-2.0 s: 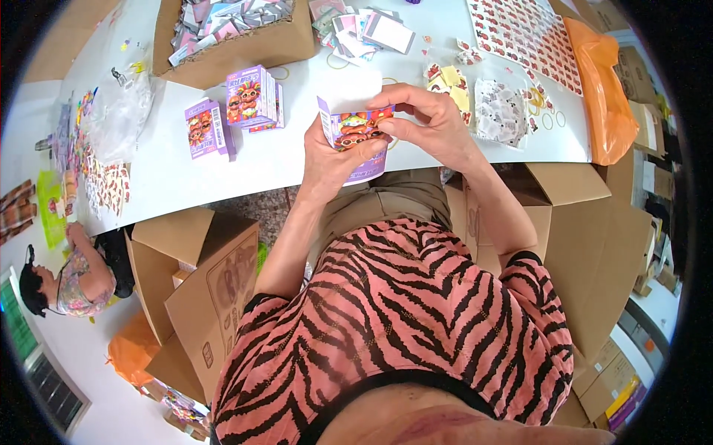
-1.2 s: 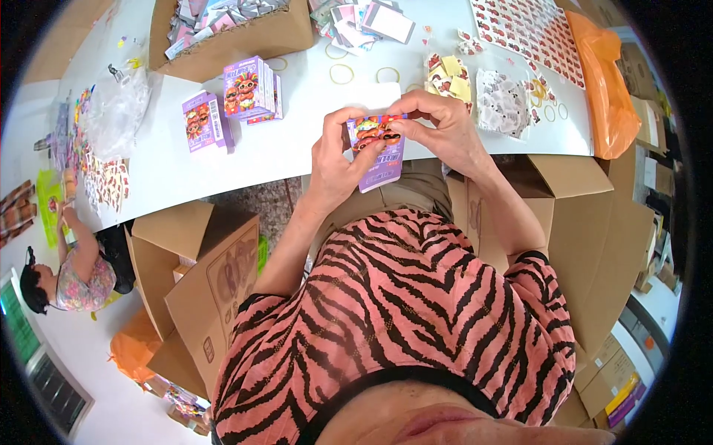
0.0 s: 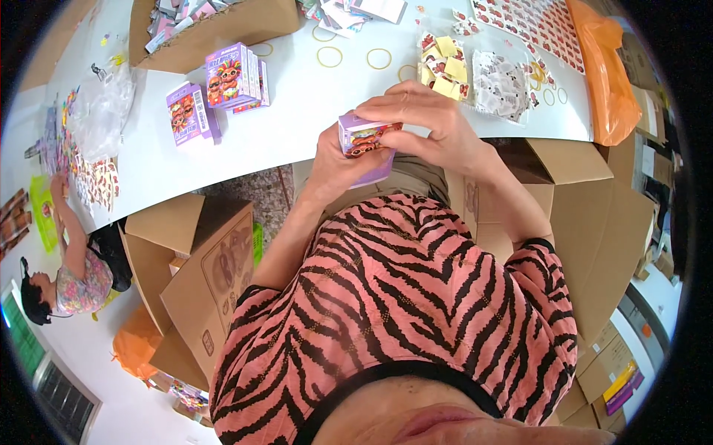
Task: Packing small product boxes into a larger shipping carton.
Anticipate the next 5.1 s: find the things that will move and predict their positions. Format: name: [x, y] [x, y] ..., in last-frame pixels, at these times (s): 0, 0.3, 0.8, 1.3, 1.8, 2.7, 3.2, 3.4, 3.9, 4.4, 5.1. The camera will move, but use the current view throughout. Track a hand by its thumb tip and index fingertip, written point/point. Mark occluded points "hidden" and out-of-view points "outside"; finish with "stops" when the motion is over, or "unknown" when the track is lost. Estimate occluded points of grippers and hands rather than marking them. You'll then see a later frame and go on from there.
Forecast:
purple cartoon product box: [368, 140] [372, 138] [373, 147] [378, 156] [364, 141] [366, 132] [347, 88] [346, 90] [350, 86] [352, 81] [346, 86]
white card packet with gray border: [381, 8] [381, 8] [381, 8] [381, 8] [381, 8] [381, 8] [381, 8] [381, 8] outside outside hidden
left hand: [383, 152]/[384, 129] [389, 152]/[389, 127] [394, 159]/[393, 134] [394, 162]/[396, 143] [381, 150]/[382, 127] [344, 137]/[354, 109] [342, 103]/[336, 90] [343, 102]/[335, 91] [346, 103]/[337, 90] [346, 102]/[337, 88] [348, 97]/[337, 87]
right hand: [382, 134]/[364, 114] [388, 125]/[372, 111] [385, 125]/[379, 121] [392, 141]/[367, 128] [385, 136]/[366, 104] [377, 113]/[364, 108] [360, 97]/[361, 75] [372, 77]/[359, 52] [394, 23]/outside [403, 18]/outside [366, 63]/[321, 64]

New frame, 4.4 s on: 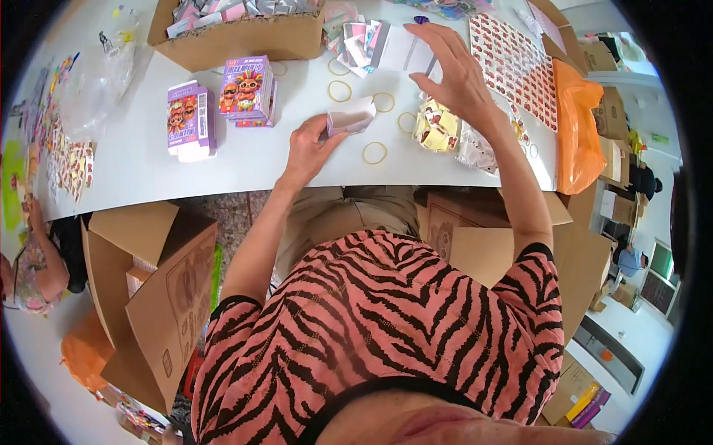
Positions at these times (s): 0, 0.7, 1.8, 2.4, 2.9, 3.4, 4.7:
right hand: [419, 71]/[413, 30] [379, 107]/[340, 99] [402, 98]/[390, 86] [443, 140]/[429, 126] [436, 132]/[431, 110] [390, 126]/[363, 104] [461, 78]/[456, 65]

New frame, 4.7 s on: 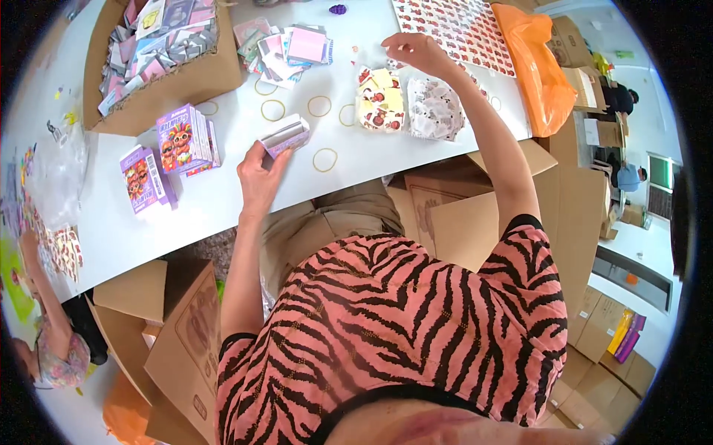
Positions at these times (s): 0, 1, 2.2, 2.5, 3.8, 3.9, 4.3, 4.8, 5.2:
plastic toy trinket with yellow loop: hidden hidden hidden outside [291, 106] [293, 117] [288, 130] hidden hidden
right hand: [394, 53]/[386, 42] [356, 51]/[355, 40] outside outside [299, 93]/[284, 92] [300, 107]/[288, 105] [291, 116]/[282, 112] [305, 125]/[284, 121] [300, 132]/[286, 123]

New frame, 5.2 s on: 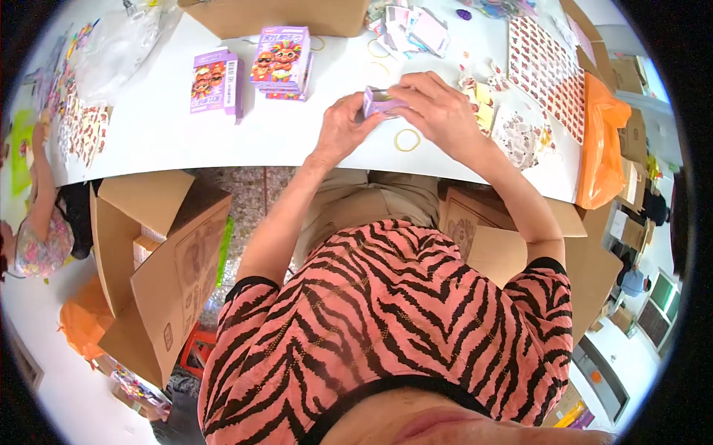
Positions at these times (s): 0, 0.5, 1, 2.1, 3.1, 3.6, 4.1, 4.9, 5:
purple cartoon product box: [383, 103] [386, 102] [381, 105] [396, 128] [386, 125] [408, 139] [412, 141] [420, 153] [419, 158]
left hand: [382, 118]/[372, 102] [383, 118]/[372, 104] [383, 119]/[371, 104] [392, 141]/[387, 119] [381, 141]/[378, 119] [392, 148]/[396, 125] [395, 155]/[398, 128] [413, 164]/[400, 107] [410, 164]/[402, 115]
right hand: [404, 106]/[397, 92] [407, 95]/[409, 92] [395, 100]/[399, 96] [420, 132]/[423, 104] [488, 117]/[486, 107] [478, 142]/[473, 130] [449, 155]/[449, 137] [449, 151]/[450, 121] [446, 155]/[443, 128]

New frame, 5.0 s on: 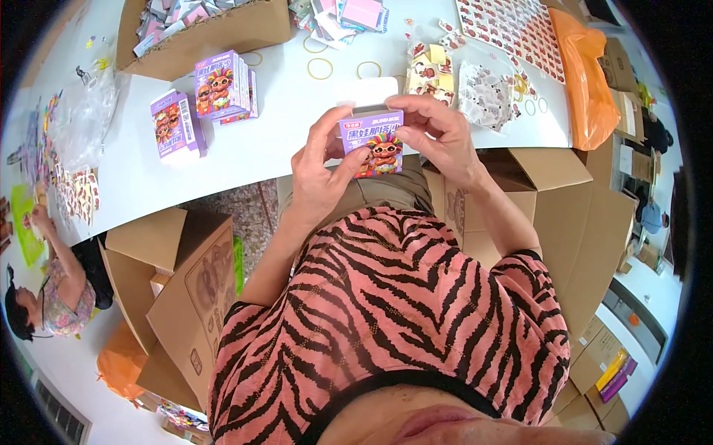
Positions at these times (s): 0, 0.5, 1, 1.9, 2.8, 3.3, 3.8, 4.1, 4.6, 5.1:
purple cartoon product box: [372, 142] [374, 187] [372, 197] [373, 196] [371, 198] [347, 153] [213, 75] [221, 75] [219, 76] [213, 100]
stack of purple product boxes: [226, 88] [226, 88] [226, 88] [226, 88] [226, 88] [226, 88] [226, 88] [226, 88] [226, 88] [222, 108]
left hand: [365, 151]/[342, 105] [356, 181]/[351, 166] [357, 196]/[356, 172] [361, 170]/[360, 169] [356, 194]/[358, 180] [338, 157]/[311, 121] [231, 83]/[191, 56] [239, 80]/[201, 61] [209, 63]/[196, 62] [205, 102]/[207, 88]
right hand: [400, 131]/[390, 104] [394, 171]/[383, 151] [393, 189]/[377, 171] [386, 172]/[379, 169] [394, 186]/[379, 177] [365, 141]/[356, 130] [295, 89]/[282, 76] [300, 96]/[293, 88] [286, 91]/[281, 82] [229, 101]/[237, 98]

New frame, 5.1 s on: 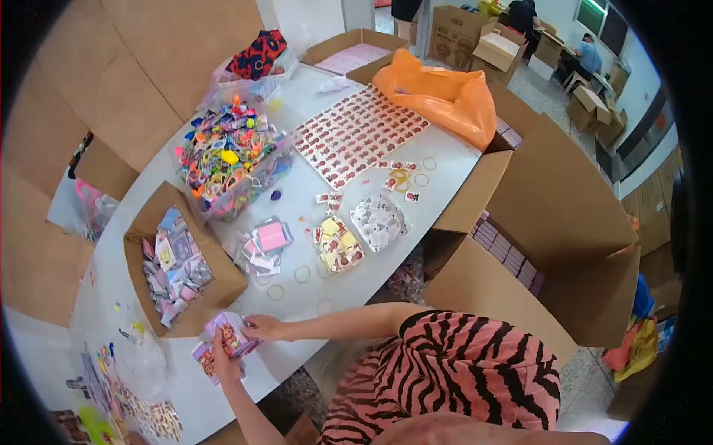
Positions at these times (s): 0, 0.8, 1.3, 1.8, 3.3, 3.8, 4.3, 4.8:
purple cartoon product box: [228, 336] [224, 364] [345, 263] [427, 256] [473, 246] [453, 238] stops
stack of purple product boxes: [234, 340] [247, 345] [362, 238] [445, 222] [480, 234] [460, 227] stops
left hand: [224, 340]/[220, 329] [215, 366]/[213, 337] [340, 274]/[277, 239] [445, 262]/[391, 184] [421, 219]/[423, 197] stops
right hand: [238, 334]/[244, 328] [236, 354]/[221, 319] [383, 288]/[341, 194] [439, 255]/[445, 182] [475, 249]/[480, 219] [458, 240]/[464, 213] [457, 238]/[462, 216] [467, 227]/[478, 231]

